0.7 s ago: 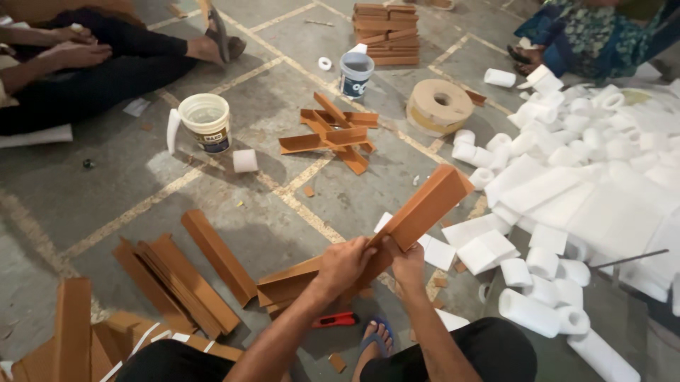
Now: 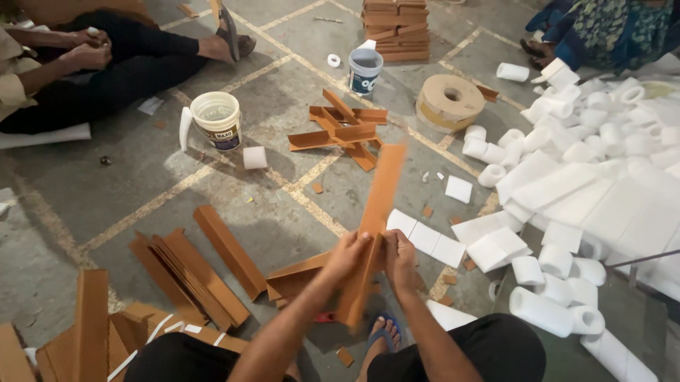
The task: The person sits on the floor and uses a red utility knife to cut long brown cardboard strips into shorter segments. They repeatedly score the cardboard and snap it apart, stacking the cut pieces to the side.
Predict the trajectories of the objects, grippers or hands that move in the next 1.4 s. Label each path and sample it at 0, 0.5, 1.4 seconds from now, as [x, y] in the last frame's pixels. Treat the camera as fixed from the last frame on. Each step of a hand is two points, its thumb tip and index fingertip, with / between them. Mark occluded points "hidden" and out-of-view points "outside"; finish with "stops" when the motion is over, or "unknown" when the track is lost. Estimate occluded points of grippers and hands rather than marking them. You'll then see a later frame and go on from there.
long brown folded cardboard strip: [372, 233] [352, 224] [325, 104]
left hand: [369, 232]/[377, 234] [347, 229]/[346, 229] [252, 253]/[244, 252]
right hand: [386, 231]/[379, 240] [378, 265]/[374, 261] [363, 197]/[363, 191]

